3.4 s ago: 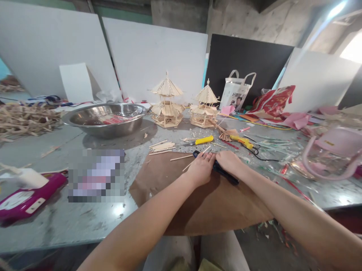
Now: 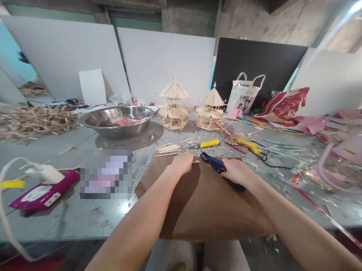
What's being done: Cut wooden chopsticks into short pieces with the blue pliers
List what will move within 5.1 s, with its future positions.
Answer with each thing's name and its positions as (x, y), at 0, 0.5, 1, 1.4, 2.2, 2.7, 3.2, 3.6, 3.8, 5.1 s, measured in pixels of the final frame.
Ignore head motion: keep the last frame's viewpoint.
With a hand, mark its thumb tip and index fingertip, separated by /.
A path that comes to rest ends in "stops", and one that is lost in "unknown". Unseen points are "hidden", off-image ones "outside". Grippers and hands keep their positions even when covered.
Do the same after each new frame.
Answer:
blue pliers: (218, 165) (229, 151) (231, 156) stops
short wooden stick: (196, 162) (195, 161) (195, 161) (196, 161) (197, 161) (190, 152) (199, 154) stops
wooden chopstick piece: hidden hidden hidden hidden hidden (188, 155) (198, 156) stops
wooden chopstick piece: hidden hidden hidden hidden hidden (188, 149) (199, 154) stops
wooden chopstick piece: (187, 140) (187, 140) (187, 140) hidden hidden (203, 139) (201, 154) stops
left hand: (188, 163)/(191, 161) (188, 163)/(190, 161) (189, 165)/(190, 161) (192, 168)/(194, 163) (196, 163)/(195, 162) (192, 149)/(195, 150) (201, 158)/(203, 159) (203, 159)/(204, 161) (203, 159)/(203, 161) (203, 159)/(201, 163)
right hand: (224, 173)/(223, 167) (238, 153)/(237, 153) (203, 144)/(204, 145) (183, 145)/(183, 146) (182, 140)/(178, 139) (207, 134)/(205, 130) (202, 154)/(200, 148) (202, 156)/(200, 153) stops

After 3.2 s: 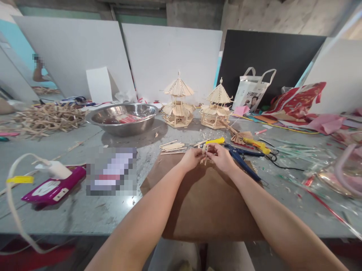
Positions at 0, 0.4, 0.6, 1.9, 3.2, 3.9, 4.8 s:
short wooden stick: (204, 153) (206, 153) (206, 152) (206, 152) hidden (185, 144) (151, 116)
left hand: (206, 157)/(207, 158) (208, 158)/(209, 159) (208, 157)/(208, 160) (208, 158)/(206, 161) (177, 151)/(175, 150) (181, 149)/(181, 149) (152, 120)/(147, 117)
right hand: (208, 153)/(205, 147) (207, 154)/(205, 151) (207, 154)/(205, 151) (207, 153)/(205, 152) (198, 169)/(197, 164) (196, 171)/(194, 162) (189, 167)/(187, 158)

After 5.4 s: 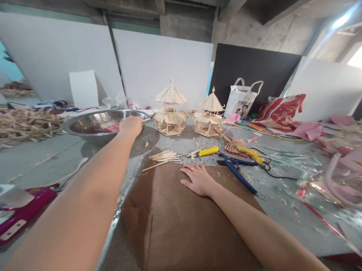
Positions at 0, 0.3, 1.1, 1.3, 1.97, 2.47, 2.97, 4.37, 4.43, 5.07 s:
short wooden stick: (145, 120) (159, 132) (209, 175) (197, 166) (187, 159) (188, 160) (190, 159) (194, 158) (196, 162) (196, 163)
chopsticks in red-printed wrapper: (136, 120) (141, 106) (219, 145) (212, 147) (198, 163) (205, 156) (203, 157) stops
clear and red chopstick wrapper: (136, 120) (141, 106) (211, 143) (207, 145) (195, 158) (205, 154) (203, 155) (213, 144) (213, 144) (209, 152)
left hand: (140, 125)/(140, 124) (146, 107)/(145, 107) (206, 173)/(207, 169) (193, 167)/(192, 169) (183, 163)/(186, 162) (182, 165)/(185, 165) (185, 162)/(189, 158) (202, 160)/(198, 168) (204, 163)/(198, 171) (201, 166)/(193, 175)
right hand: (182, 181)/(180, 171) (182, 182)/(180, 171) (207, 152)/(207, 153) (205, 155)/(204, 155) (198, 169)/(201, 175) (212, 165)/(210, 163) (209, 164)/(208, 164) (204, 155)/(203, 155) (206, 154)/(204, 153) (212, 148)/(209, 150)

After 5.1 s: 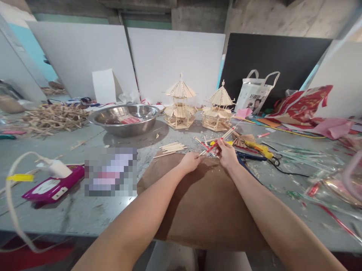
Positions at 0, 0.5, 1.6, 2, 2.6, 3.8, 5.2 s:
short wooden stick: (201, 154) (201, 152) (167, 135) (219, 171) (199, 147) (200, 157) (203, 159)
clear and red chopstick wrapper: (215, 144) (210, 145) (184, 125) (266, 191) (344, 226) stops
wooden chopstick: (224, 136) (221, 134) (222, 139) (203, 147) (212, 154) (201, 140) (207, 142)
wooden chopstick: (225, 137) (222, 135) (223, 141) (204, 148) (211, 153) (206, 151) (161, 157)
left hand: (206, 156)/(199, 164) (205, 155)/(199, 163) (175, 131)/(181, 134) (227, 178)/(227, 182) (202, 147)/(203, 153) (203, 152)/(203, 152) (206, 158)/(204, 163)
right hand: (218, 139)/(215, 142) (209, 144)/(206, 147) (240, 140)/(241, 140) (223, 141)/(222, 140) (225, 137)/(223, 140) (211, 154)/(203, 152) (214, 146)/(211, 148)

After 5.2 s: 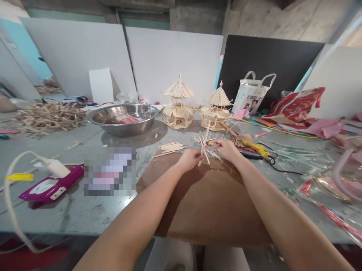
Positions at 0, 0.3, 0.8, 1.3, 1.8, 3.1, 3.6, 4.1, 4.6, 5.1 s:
blue pliers: (244, 155) (236, 157) (238, 145) (219, 141) (225, 145) (213, 152) (213, 153) (217, 150) (225, 175) (228, 180)
short wooden stick: (201, 159) (200, 159) (200, 158) (200, 158) (205, 161) (199, 151) (199, 151) (200, 146) (215, 152) (225, 168)
wooden chopstick: (205, 142) (204, 142) (204, 141) (203, 141) (209, 142) (213, 138) (213, 138) (215, 139) (213, 154) (205, 162)
left hand: (204, 157)/(202, 162) (204, 156)/(200, 163) (204, 156)/(200, 162) (204, 156)/(203, 160) (209, 159)/(208, 162) (196, 153)/(197, 153) (196, 153)/(195, 155) (198, 148)/(196, 151) (215, 163)/(220, 154) (219, 172)/(225, 163)
right hand: (212, 145)/(209, 148) (232, 163)/(237, 160) (237, 151)/(242, 150) (220, 153)/(226, 154) (221, 160)/(216, 149) (217, 162)/(217, 148) (217, 163)/(216, 150) (213, 155)/(218, 153) (213, 169)/(219, 172) (218, 170)/(216, 173)

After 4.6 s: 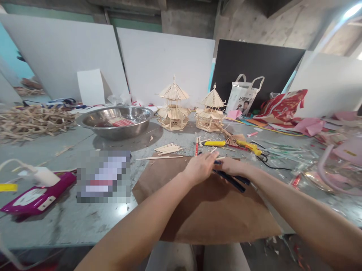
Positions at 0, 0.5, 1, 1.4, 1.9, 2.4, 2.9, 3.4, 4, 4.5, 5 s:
blue pliers: (224, 173) (227, 178) (228, 177) (229, 177) (230, 178) (230, 178) (227, 178) (226, 174) (217, 175) stops
short wooden stick: (212, 152) (223, 168) (225, 176) (225, 177) (225, 178) (226, 178) (226, 180) (224, 175) (201, 171) (204, 152) (207, 163)
wooden chopstick: (210, 154) (203, 163) (204, 163) (204, 163) (203, 163) (204, 163) (196, 168) (194, 174) (192, 181) (202, 166) (204, 168)
left hand: (213, 163)/(217, 154) (217, 172)/(222, 162) (219, 176)/(228, 170) (220, 178)/(226, 169) (220, 178)/(226, 169) (221, 178)/(226, 170) (221, 180)/(226, 171) (217, 174)/(226, 166) (202, 176)/(195, 172) (208, 156)/(204, 161) (212, 162)/(211, 167)
right hand: (211, 169)/(216, 172) (216, 170)/(213, 173) (232, 172)/(233, 168) (243, 146)/(246, 159) (244, 145)/(247, 161) (243, 145)/(247, 160) (235, 151)/(239, 165) (230, 156)/(226, 161) (220, 166)/(223, 164) (206, 154)/(204, 157) (208, 158)/(207, 158)

